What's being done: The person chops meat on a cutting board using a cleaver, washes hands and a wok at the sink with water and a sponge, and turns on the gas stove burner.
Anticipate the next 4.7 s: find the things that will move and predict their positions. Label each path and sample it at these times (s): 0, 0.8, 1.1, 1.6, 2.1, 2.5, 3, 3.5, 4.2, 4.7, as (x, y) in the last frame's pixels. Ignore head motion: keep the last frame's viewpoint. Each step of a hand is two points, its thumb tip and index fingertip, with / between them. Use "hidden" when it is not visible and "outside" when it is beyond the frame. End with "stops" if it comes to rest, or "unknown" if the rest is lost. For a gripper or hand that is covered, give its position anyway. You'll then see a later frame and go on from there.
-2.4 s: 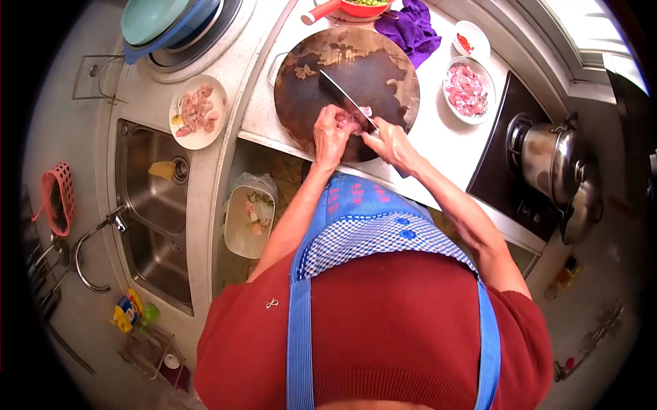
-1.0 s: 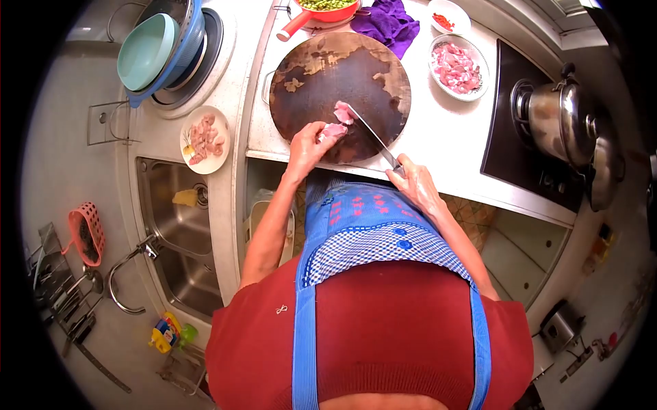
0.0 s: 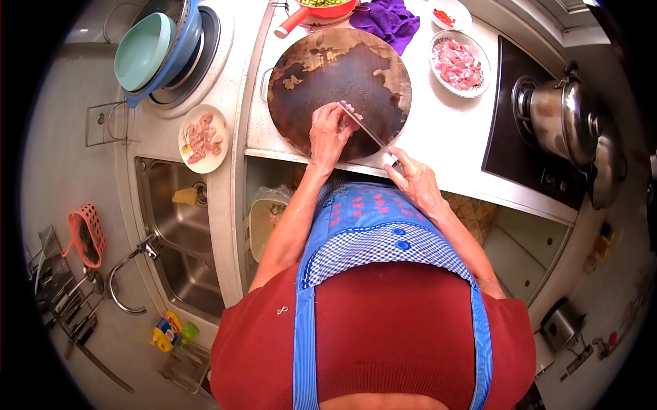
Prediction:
steel cleaver: (365, 129) (356, 103) (356, 115) (344, 103) (355, 113) (337, 101) (351, 111) (331, 104) (342, 113) (354, 118)
left hand: (357, 124)/(348, 108) (349, 121)/(342, 107) (348, 120)/(343, 108) (347, 120)/(341, 110) (347, 120)/(339, 111) (347, 121)/(339, 113) (343, 119)/(338, 114) (339, 118)/(336, 111) (337, 123)/(332, 119) (338, 121)/(326, 112)
right hand: (389, 168)/(392, 153) (374, 139)/(381, 131) (381, 151)/(385, 142) (368, 137)/(374, 126) (379, 147)/(387, 140) (361, 133)/(365, 120) (374, 146)/(382, 138) (358, 135)/(362, 121) (368, 142)/(374, 133) (381, 147)/(390, 141)

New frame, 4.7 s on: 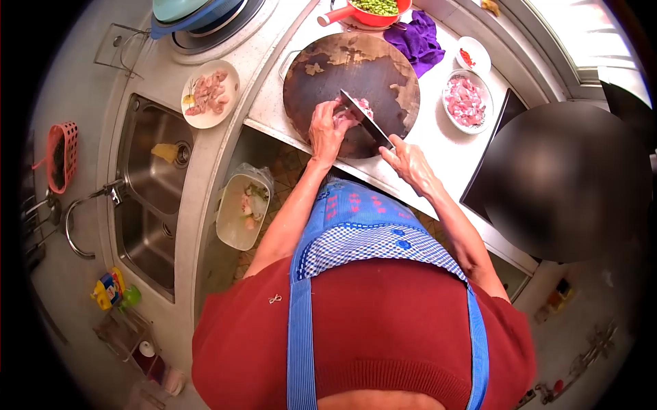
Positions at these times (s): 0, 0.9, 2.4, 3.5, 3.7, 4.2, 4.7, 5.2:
steel cleaver: (364, 118) (348, 104) (305, 100) (323, 95) (329, 111) (330, 110) (319, 106) (372, 101)
left hand: (348, 117)/(340, 105) (342, 120)/(335, 112) (327, 119)/(328, 115) (329, 123)/(328, 120) (326, 124)/(327, 121) (326, 124)/(326, 122) (325, 123)/(326, 123) (366, 120)/(328, 101)
right hand: (381, 151)/(391, 149) (365, 136)/(372, 131) (327, 121)/(335, 112) (345, 125)/(352, 121) (351, 142)/(361, 139) (350, 141)/(360, 141) (341, 135)/(349, 131) (380, 137)/(390, 141)

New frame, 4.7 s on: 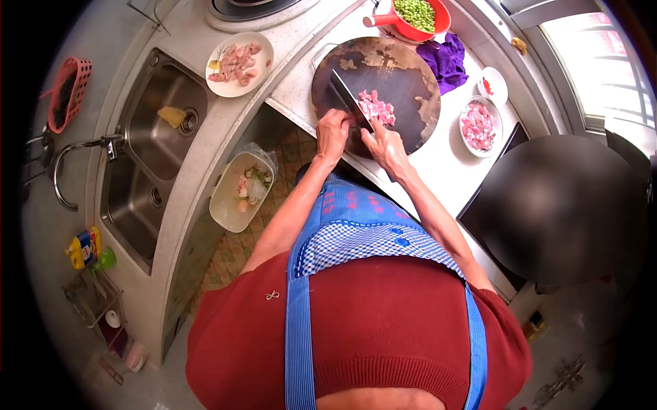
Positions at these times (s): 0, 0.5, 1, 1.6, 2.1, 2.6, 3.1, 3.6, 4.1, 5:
steel cleaver: (350, 100) (400, 107) (412, 116) (401, 93) (375, 93) (379, 99) (385, 108) (384, 101) (403, 96) (380, 96)
left hand: (350, 118)/(350, 118) (388, 124)/(357, 97) (386, 129)/(398, 106) (380, 129)/(380, 105) (373, 130)/(364, 113) (374, 121)/(369, 103) (409, 50)/(412, 47) (433, 42)/(438, 34) (345, 73)/(340, 69) (371, 114)/(372, 110)
right hand: (365, 132)/(373, 131) (401, 142)/(408, 148) (420, 162)/(424, 148) (403, 133)/(414, 122) (388, 138)/(395, 123) (391, 141)/(399, 128) (387, 148)/(400, 131) (390, 146)/(400, 138) (404, 142)/(413, 136) (389, 137)/(398, 129)

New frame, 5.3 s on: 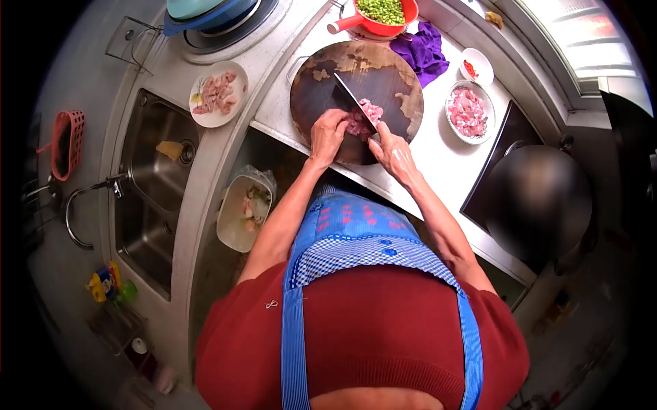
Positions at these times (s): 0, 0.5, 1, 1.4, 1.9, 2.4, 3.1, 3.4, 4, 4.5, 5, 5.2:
steel cleaver: (354, 101) (374, 102) (343, 92) (343, 110) (344, 112) (385, 101) (358, 94) (348, 95) (418, 86) (380, 91) (356, 102) (353, 105)
left hand: (345, 122)/(346, 115) (366, 126)/(356, 108) (351, 136)/(336, 119) (341, 147)/(330, 133) (333, 146)/(323, 131) (341, 135)/(334, 112) (341, 139)/(346, 127) (327, 134)/(327, 122) (409, 149)/(413, 142) (366, 127)/(363, 115) (354, 132)/(345, 118) (353, 133)/(346, 117)
right hand: (371, 138)/(381, 129) (392, 135)/(401, 132) (379, 142)/(386, 130) (377, 138)/(381, 129) (370, 147)/(376, 137) (380, 142)/(390, 141) (376, 133)/(384, 121) (370, 144)/(378, 135) (424, 128)/(430, 124) (397, 132)/(406, 127) (378, 134)/(385, 125) (371, 136)/(379, 127)

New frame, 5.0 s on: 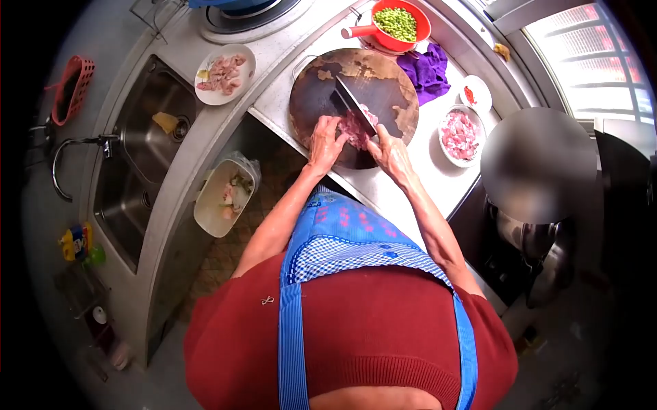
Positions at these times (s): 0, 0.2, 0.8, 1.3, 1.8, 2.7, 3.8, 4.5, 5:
steel cleaver: (354, 106) (350, 108) (349, 109) (345, 122) (346, 107) (349, 146) (386, 108) (362, 110) (348, 108)
left hand: (346, 135)/(340, 120) (345, 136)/(341, 119) (303, 157)/(299, 142) (299, 168)/(294, 156) unknown
right hand: (369, 140)/(377, 133) (362, 140)/(371, 133) (380, 129)/(388, 121) (377, 134)/(381, 123) (382, 133)/(383, 120) (387, 153)/(384, 138) (378, 149)/(390, 151) (354, 148)/(367, 142) (349, 150)/(360, 145)

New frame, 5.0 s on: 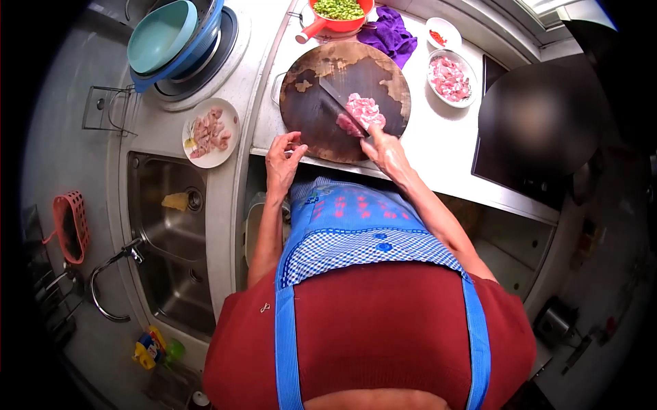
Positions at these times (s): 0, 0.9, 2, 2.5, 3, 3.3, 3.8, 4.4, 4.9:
steel cleaver: (343, 106) (329, 120) (359, 94) (401, 115) (360, 106) (372, 82) (365, 100) (358, 96) (347, 107)
left hand: (305, 147)/(299, 134) (289, 177)/(278, 166) (370, 126)/(360, 109) (355, 128)/(345, 104) (343, 127)/(339, 106) (344, 115)/(340, 94) (356, 125)/(359, 117) (346, 124)/(345, 115) (341, 137)/(337, 124)
right hand: (364, 142)/(371, 133) (370, 127)/(362, 110) (384, 131)/(379, 125) (400, 149)/(404, 156) (382, 144)/(390, 131) (385, 130)/(391, 114) (380, 134)/(387, 128) (377, 136)/(381, 123) (372, 143)/(377, 132)

